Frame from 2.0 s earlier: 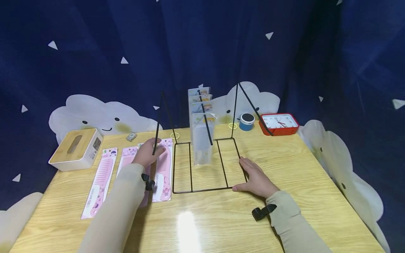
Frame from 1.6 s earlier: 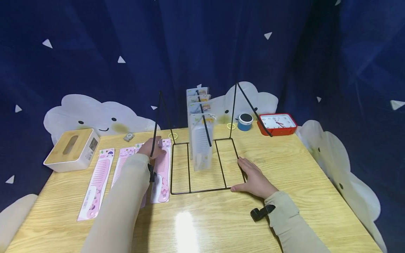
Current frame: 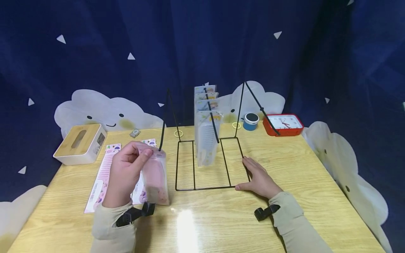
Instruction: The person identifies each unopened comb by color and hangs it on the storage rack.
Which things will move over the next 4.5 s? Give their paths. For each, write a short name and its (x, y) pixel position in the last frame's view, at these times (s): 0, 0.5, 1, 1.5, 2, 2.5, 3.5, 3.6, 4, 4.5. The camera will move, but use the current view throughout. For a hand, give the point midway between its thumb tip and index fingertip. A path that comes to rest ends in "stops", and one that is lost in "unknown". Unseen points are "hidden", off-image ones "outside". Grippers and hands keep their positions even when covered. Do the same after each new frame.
pink comb in clear packaging: (156, 176) (163, 181) (167, 181) (175, 157) (172, 142) (170, 134) (170, 117) (170, 117) (173, 120) (173, 120)
pink wide-tooth comb in clear packaging: (143, 184) (143, 184) (143, 184) (143, 184) (143, 184) (143, 184) (143, 184) (143, 184) (143, 184) (155, 180)
left hand: (152, 150) (162, 155) (163, 151) (170, 148) (175, 146) (172, 153) (170, 137) (167, 138) (152, 143) (152, 151)

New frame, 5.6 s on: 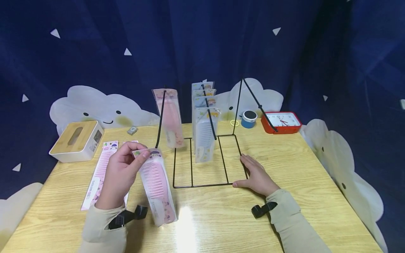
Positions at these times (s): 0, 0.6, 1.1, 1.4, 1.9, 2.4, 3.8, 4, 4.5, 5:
pink wide-tooth comb in clear packaging: (156, 185) hidden hidden hidden hidden (185, 159) (170, 125) stops
pink comb in clear packaging: (127, 163) (127, 163) (127, 163) (127, 163) (127, 163) (127, 163) (127, 163) (127, 163) (127, 163) (136, 164)
left hand: (149, 150) (157, 150) (157, 146) (159, 144) (157, 142) (166, 143) (168, 134) (168, 134) (154, 138) (135, 147)

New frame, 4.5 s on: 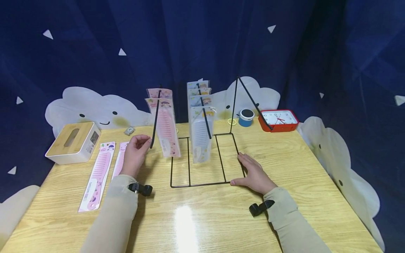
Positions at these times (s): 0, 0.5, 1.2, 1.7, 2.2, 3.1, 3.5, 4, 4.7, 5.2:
pink comb in clear packaging: (118, 165) (129, 165) (129, 184) (133, 183) (152, 175) (159, 168) (167, 154) (168, 141) (166, 134) (164, 139)
left hand: (151, 139) (132, 147) (132, 151) (134, 143) (149, 155) (153, 141) (154, 129) (157, 128) (157, 132) (136, 135)

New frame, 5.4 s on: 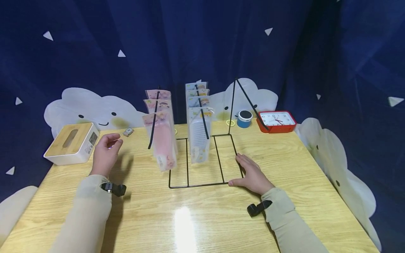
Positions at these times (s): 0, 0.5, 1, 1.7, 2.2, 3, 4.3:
pink wide-tooth comb in clear packaging: (101, 166) (111, 153) (111, 178) (117, 193) (138, 196) (156, 189) (167, 152)
left hand: (122, 138) (113, 153) (115, 157) (126, 154) (141, 154) (152, 148) (166, 145)

